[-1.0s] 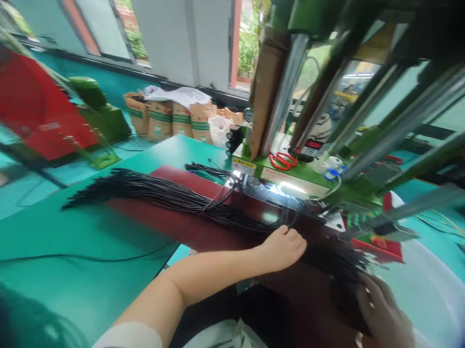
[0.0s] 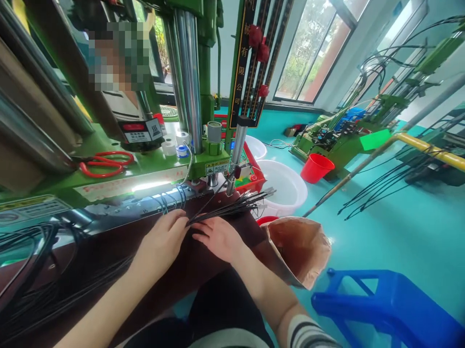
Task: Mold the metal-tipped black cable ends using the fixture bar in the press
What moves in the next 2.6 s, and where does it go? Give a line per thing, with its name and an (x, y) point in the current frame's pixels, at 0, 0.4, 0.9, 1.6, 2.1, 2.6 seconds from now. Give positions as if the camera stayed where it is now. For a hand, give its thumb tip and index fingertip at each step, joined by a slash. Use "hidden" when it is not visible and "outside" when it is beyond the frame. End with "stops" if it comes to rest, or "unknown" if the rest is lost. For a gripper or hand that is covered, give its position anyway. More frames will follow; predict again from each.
small bunch of metal-tipped black cables: (195, 219) (211, 229) (196, 276) (200, 297) (183, 272) (181, 275)
left hand: (187, 227)/(188, 224) (197, 246)/(201, 235) (196, 276)/(205, 285) (219, 250)/(219, 262) (190, 238)/(194, 243) (191, 239)/(190, 247)
right hand: (214, 224)/(207, 216) (240, 207)/(233, 195) (178, 276)/(160, 262) (189, 257)/(179, 253) (206, 199)/(200, 192) (220, 217)/(220, 219)

